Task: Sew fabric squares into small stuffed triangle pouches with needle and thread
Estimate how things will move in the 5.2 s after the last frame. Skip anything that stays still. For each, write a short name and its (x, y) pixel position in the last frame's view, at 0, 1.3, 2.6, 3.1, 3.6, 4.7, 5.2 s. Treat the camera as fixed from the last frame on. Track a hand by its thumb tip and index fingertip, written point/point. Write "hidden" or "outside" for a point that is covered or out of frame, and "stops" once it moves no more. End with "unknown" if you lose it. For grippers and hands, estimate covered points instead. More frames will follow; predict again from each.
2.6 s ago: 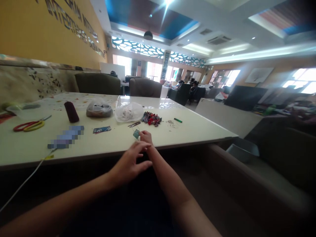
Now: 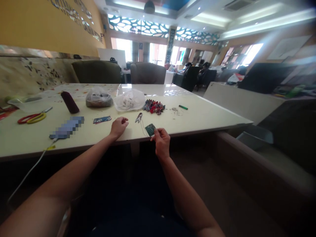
teal patterned fabric square: (151, 130) (140, 144) (118, 156) (118, 157) (118, 156) (117, 108) (119, 109)
sewing needle with dark thread: (144, 130) hidden hidden hidden hidden (120, 108) (122, 108)
left hand: (127, 123)/(128, 122) (144, 137)/(143, 138) (116, 154)/(116, 153) (117, 154)/(117, 153) (117, 153)/(116, 152) (117, 104)/(116, 106) (119, 105)/(119, 108)
right hand: (155, 129)/(156, 133) (143, 139)/(145, 145) (123, 156)/(120, 158) (124, 156)/(120, 153) (123, 155)/(117, 156) (120, 107)/(118, 108) (122, 109)/(120, 110)

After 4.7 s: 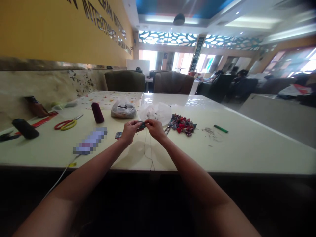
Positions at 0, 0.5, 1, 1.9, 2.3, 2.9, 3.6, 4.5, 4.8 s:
teal patterned fabric square: (142, 126) (144, 126) (145, 126) (145, 127) (145, 128) (145, 129) (146, 132) (138, 126) (133, 124)
sewing needle with dark thread: (146, 125) (147, 125) (147, 126) (147, 126) (147, 126) (147, 127) (146, 129) (176, 114) (189, 118)
left hand: (144, 122)/(142, 123) (145, 122)/(143, 124) (146, 123)/(143, 125) (145, 124)/(145, 126) (146, 125)/(145, 126) (147, 126)/(146, 128) (148, 131)/(147, 132) (139, 123)/(136, 125) (133, 121)/(131, 122)
right hand: (146, 125)/(143, 125) (147, 125)/(144, 126) (147, 126)/(145, 127) (147, 126)/(146, 127) (147, 127)/(147, 127) (147, 127)/(147, 127) (147, 129)/(147, 131) (181, 108)/(182, 111) (195, 113)/(193, 114)

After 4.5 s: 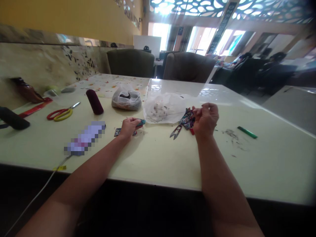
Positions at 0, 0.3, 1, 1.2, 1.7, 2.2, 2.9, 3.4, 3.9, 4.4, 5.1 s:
teal patterned fabric square: (142, 122) (135, 120) (122, 112) (137, 117) (151, 129) (149, 127) (150, 128) (150, 127) (150, 128) (150, 129) (151, 133)
sewing needle with dark thread: (194, 111) (210, 117) (223, 120) (198, 113) (154, 125) (154, 123) (152, 124) stops
left hand: (143, 120)/(140, 121) (136, 116)/(133, 117) (121, 109)/(119, 110) (136, 114)/(133, 114) (153, 125)/(149, 126) (151, 124)/(148, 124) (152, 124)/(149, 125) (152, 124)/(149, 125) (152, 123)/(149, 124) (151, 124)/(149, 124) (154, 127)/(152, 128)
right hand: (204, 104)/(204, 108) (221, 111)/(218, 113) (227, 119)/(226, 119) (199, 110)/(199, 112) (152, 126)/(154, 129) (155, 124)/(156, 127) (155, 126)/(151, 126) stops

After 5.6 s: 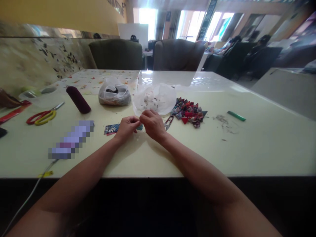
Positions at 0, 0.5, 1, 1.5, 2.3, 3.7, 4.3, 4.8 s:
teal patterned fabric square: (140, 126) (133, 119) (118, 112) (112, 109) (140, 121) stops
sewing needle with dark thread: (140, 118) (165, 111) (206, 102) (198, 100) (144, 116) stops
left hand: (144, 122)/(141, 124) (133, 115)/(130, 117) (117, 108)/(115, 110) (110, 106)/(108, 106) (140, 116)/(138, 118) (135, 111)/(133, 113) (135, 111)/(131, 115) (141, 117)/(138, 115)
right hand: (141, 119)/(141, 124) (172, 95)/(175, 98) (217, 98)/(214, 99) (203, 96)/(201, 97) (143, 116)/(147, 120) stops

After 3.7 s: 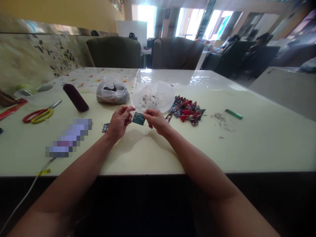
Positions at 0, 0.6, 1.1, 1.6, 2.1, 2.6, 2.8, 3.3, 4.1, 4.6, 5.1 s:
teal patterned fabric square: (139, 118) (140, 119) (139, 120) (136, 120) (135, 120) (135, 121) (135, 122) (134, 120) (141, 119) (144, 114) (159, 103)
sewing needle with dark thread: (143, 115) (144, 116) (142, 116) (140, 117) (139, 118) (139, 118) (139, 118) (139, 118) (145, 114) (150, 111) (164, 104)
left hand: (133, 108)/(131, 111) (133, 109)/(129, 113) (138, 114)/(136, 113) (141, 116)/(138, 118) (140, 116)/(137, 117) (141, 116)/(138, 117) (140, 116)/(138, 116) (137, 112)/(136, 115) (139, 116)/(138, 118) (140, 116)/(137, 115) (127, 108)/(126, 106)
right hand: (141, 114)/(145, 118) (141, 115)/(146, 118) (141, 116)/(144, 120) (139, 119)/(142, 122) (138, 121)/(141, 122) (139, 122)/(142, 123) (138, 122)/(141, 123) (138, 120)/(142, 123) (144, 115)/(146, 116) (149, 109)/(152, 110) (163, 100)/(167, 102)

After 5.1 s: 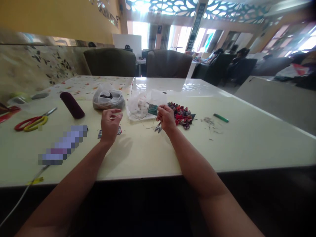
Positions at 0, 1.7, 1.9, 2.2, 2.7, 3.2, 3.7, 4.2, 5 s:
teal patterned fabric square: (153, 109) (111, 114) (114, 114) (120, 121) (122, 126) (125, 129) (126, 129) stops
sewing needle with dark thread: (157, 110) (245, 151) (249, 152) (190, 141) (127, 123) (130, 125) stops
left hand: (123, 115)/(122, 112) (107, 111)/(105, 114) (111, 111)/(108, 113) (120, 117)/(117, 119) (122, 122)/(120, 124) (125, 124)/(123, 126) (127, 125)/(125, 126) stops
right hand: (156, 106)/(160, 109) (262, 150)/(267, 150) (271, 153)/(277, 153) (198, 126)/(198, 126) (126, 123)/(129, 127) (130, 125)/(130, 128) stops

